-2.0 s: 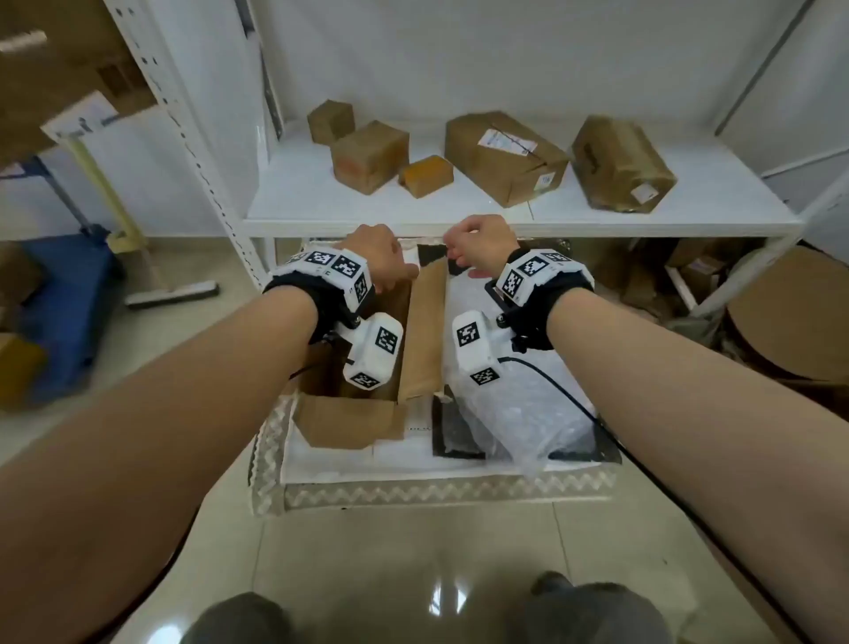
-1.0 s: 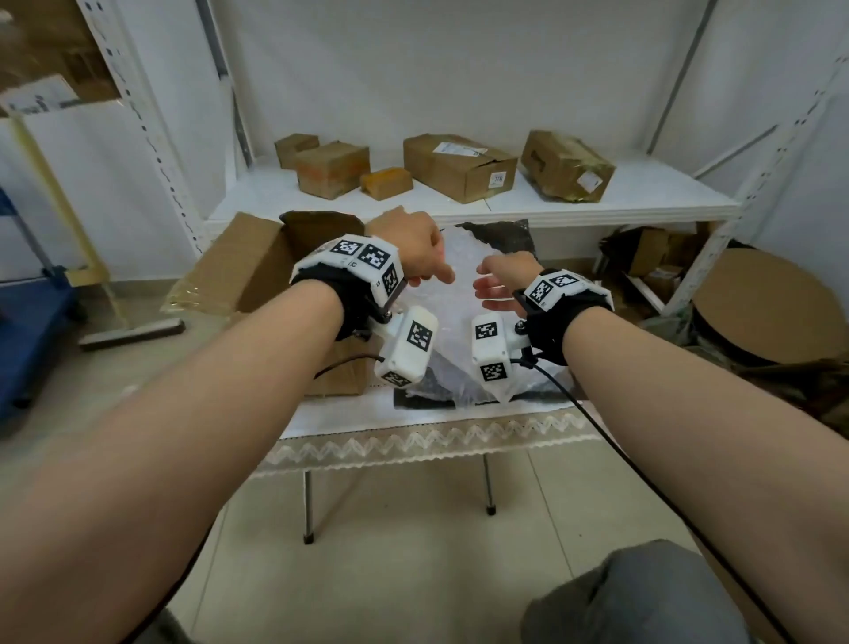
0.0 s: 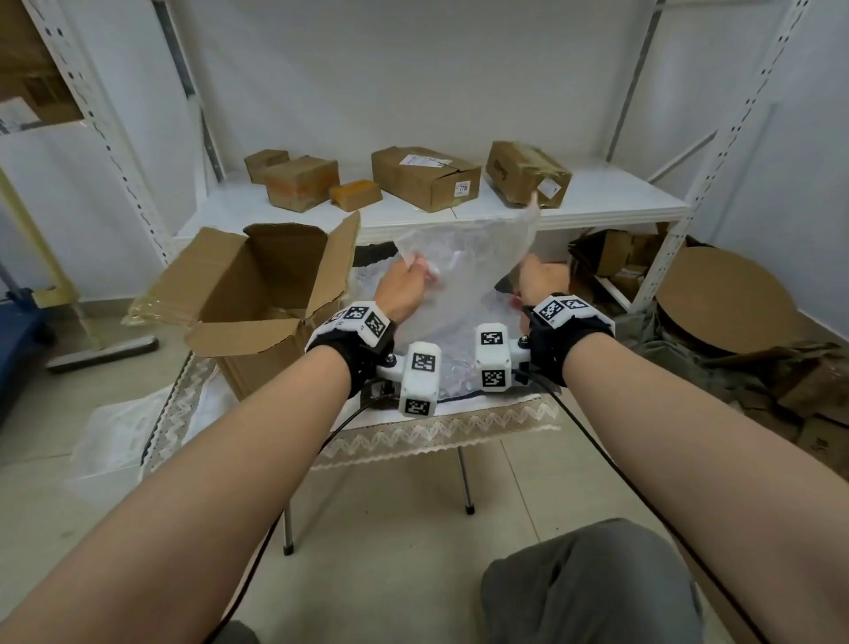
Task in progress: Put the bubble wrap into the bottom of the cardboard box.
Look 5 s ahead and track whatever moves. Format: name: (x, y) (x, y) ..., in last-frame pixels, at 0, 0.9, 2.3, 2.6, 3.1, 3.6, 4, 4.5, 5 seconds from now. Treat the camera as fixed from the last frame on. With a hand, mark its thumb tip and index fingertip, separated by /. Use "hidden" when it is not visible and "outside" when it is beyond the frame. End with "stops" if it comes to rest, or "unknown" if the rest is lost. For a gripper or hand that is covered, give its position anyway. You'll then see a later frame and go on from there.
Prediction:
clear bubble wrap sheet: (464, 285) (464, 285) (473, 281) (433, 246) (289, 220) (265, 234) (269, 238) (257, 236) (257, 250)
left hand: (419, 259)/(431, 277) (432, 282)/(401, 289) (439, 247)/(440, 237) (382, 200)/(386, 189) (231, 216)/(232, 201) (215, 243)/(231, 224) (217, 232)/(223, 226) (207, 236)/(213, 234) (208, 227)/(208, 233)
right hand: (524, 255)/(521, 271) (477, 289)/(479, 285) (509, 268)/(504, 269) (468, 233)/(468, 203) (342, 221)/(336, 201) (330, 239)/(313, 206) (327, 233)/(318, 219) (325, 233)/(297, 214) (316, 226)/(295, 215)

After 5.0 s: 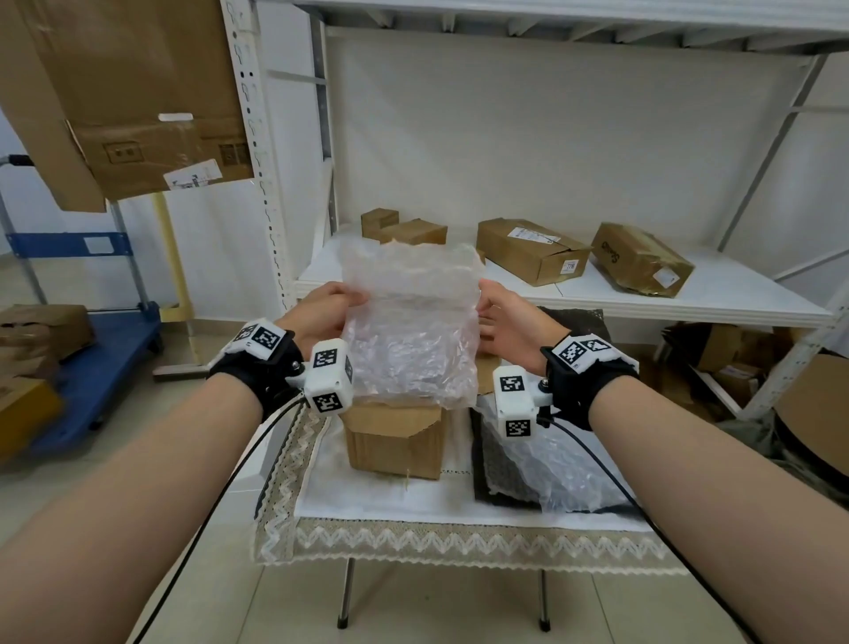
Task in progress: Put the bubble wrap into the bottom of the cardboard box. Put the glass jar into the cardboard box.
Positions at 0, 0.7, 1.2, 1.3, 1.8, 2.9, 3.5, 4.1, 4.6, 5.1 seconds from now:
clear bubble wrap sheet: (411, 325) (395, 352) (390, 353) (388, 353) (374, 356) (397, 361) (412, 359) (401, 382) (387, 377) (384, 361)
amber glass jar: hidden hidden hidden hidden hidden hidden (461, 278) (435, 314) (424, 326) (421, 341)
left hand: (367, 296)/(366, 301) (373, 330)/(366, 336) (359, 341)/(354, 343) (356, 342)/(354, 339) (348, 342)/(355, 338) (388, 332)/(379, 332) (391, 331)/(376, 325) (388, 303)/(395, 309) (369, 312)/(373, 310) (381, 314)/(373, 317)
right hand: (473, 310)/(452, 295) (437, 338)/(437, 332) (424, 340)/(424, 334) (411, 340)/(420, 340) (435, 354)/(433, 336) (422, 332)/(423, 334) (443, 244)/(458, 260) (437, 277)/(439, 289) (419, 283)/(423, 287) (410, 307)/(425, 310)

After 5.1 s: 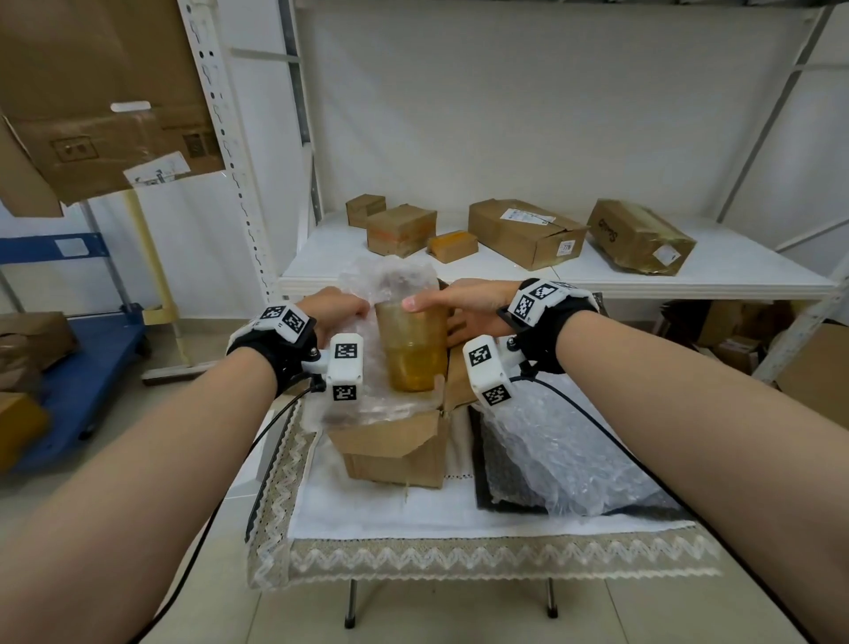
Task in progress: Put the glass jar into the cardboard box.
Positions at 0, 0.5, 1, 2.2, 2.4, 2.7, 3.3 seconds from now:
clear bubble wrap sheet: (374, 365) (393, 306) (400, 321) (381, 320) (385, 329) (386, 331) (388, 345)
amber glass jar: (413, 345) (415, 367) (399, 380) (386, 358) (394, 375) (399, 379) (397, 384)
left hand: (369, 315)/(360, 318) (376, 297)/(366, 269) (375, 367)/(387, 348) (357, 314)/(389, 301) (355, 319)/(392, 303) (355, 325)/(392, 306) (373, 348)/(390, 321)
right hand: (397, 310)/(415, 309) (382, 339)/(425, 327) (376, 369)/(405, 352) (368, 342)/(400, 338) (380, 368)/(405, 356) (383, 365)/(411, 351) (397, 359)/(419, 360)

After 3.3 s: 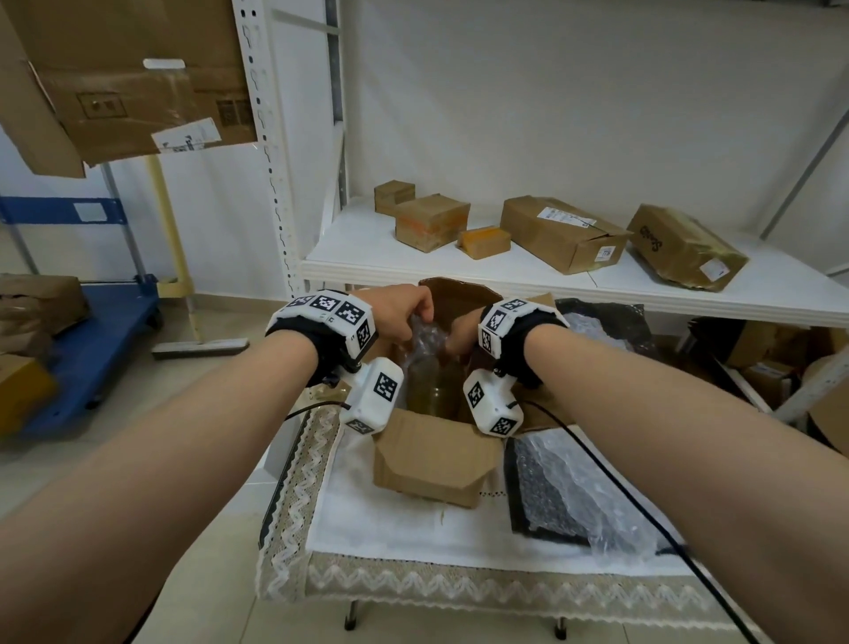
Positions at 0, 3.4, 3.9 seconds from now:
clear bubble wrap sheet: (424, 345) (470, 389) (481, 372)
amber glass jar: (428, 388) (451, 394) (462, 398)
left hand: (408, 347)/(427, 319) (418, 427)/(417, 420) (430, 396)/(447, 391)
right hand: (432, 361)/(453, 364) (495, 386)/(482, 383) (495, 379)/(494, 343)

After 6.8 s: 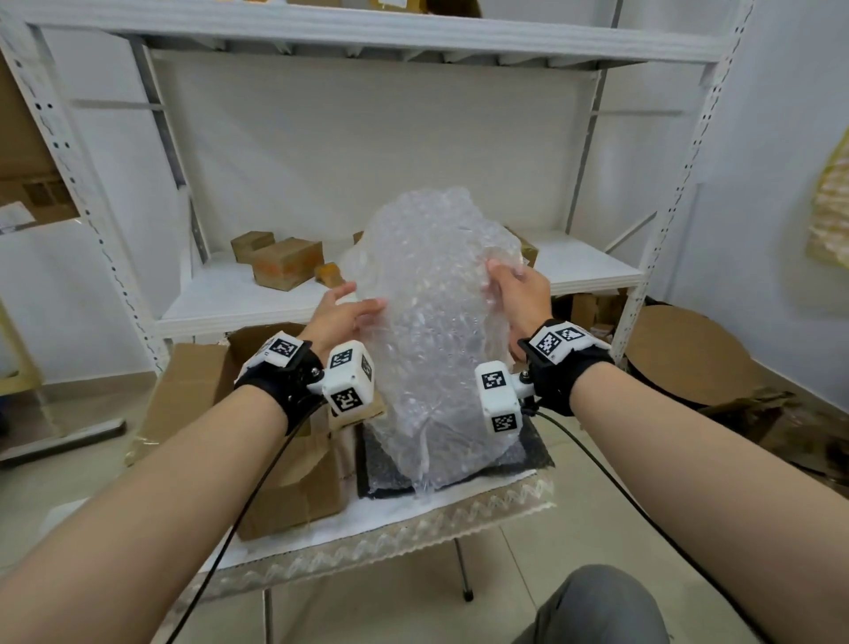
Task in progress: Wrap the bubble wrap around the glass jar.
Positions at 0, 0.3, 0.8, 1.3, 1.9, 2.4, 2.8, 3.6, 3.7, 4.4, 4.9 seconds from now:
clear bubble wrap sheet: (431, 325) (440, 338) (455, 348) (461, 336) (445, 323) (414, 296) (373, 284) (347, 299) (346, 299) (308, 283) (259, 301)
left hand: (387, 301)/(362, 289) (371, 295)/(374, 280) (401, 304)/(398, 306) (426, 312)/(423, 310) (385, 294)/(377, 285) (342, 269)/(336, 261) (312, 293)/(316, 282) (299, 289)/(295, 281) (309, 283)/(305, 278) (310, 274)/(286, 256) (250, 320)/(250, 298)
right hand: (490, 263)/(492, 279) (516, 275)/(510, 290) (533, 263)/(543, 279) (528, 285)/(519, 271) (504, 322)/(514, 272) (473, 301)/(474, 309) (447, 304)/(465, 285) (406, 301)/(414, 300) (401, 301)/(406, 296) (331, 288)/(334, 276) (291, 288)/(336, 248)

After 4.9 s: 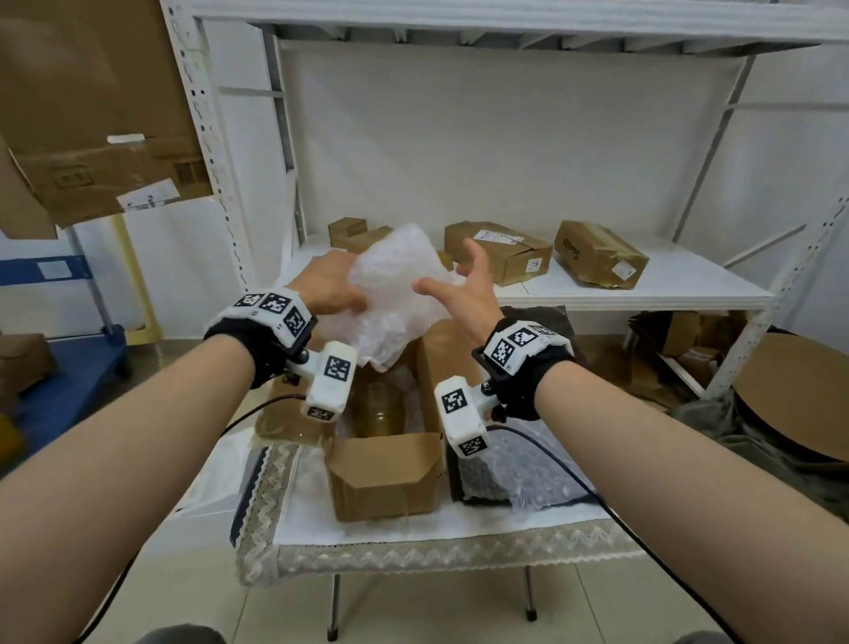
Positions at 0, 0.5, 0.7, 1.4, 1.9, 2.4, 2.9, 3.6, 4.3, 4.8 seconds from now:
clear bubble wrap sheet: (394, 292) (386, 338) (388, 351) (379, 350) (383, 359) (373, 342) (378, 338) (376, 351) (378, 373) (374, 366)
left hand: (371, 308)/(370, 286) (350, 329)/(362, 316) (357, 340)/(359, 312) (363, 363)/(364, 310) (371, 371)/(369, 320) (363, 359)/(358, 331) (363, 351)/(360, 332) (359, 364)/(362, 344) (358, 378)/(363, 358) (331, 397)/(327, 386)
right hand: (416, 281)/(460, 243) (394, 316)/(412, 305) (389, 328)/(412, 324) (407, 334)/(404, 318) (403, 336)/(404, 322) (374, 394)/(373, 384) (377, 387)/(370, 378) (385, 380)/(384, 371) (395, 397)/(399, 375) (403, 397)/(410, 391)

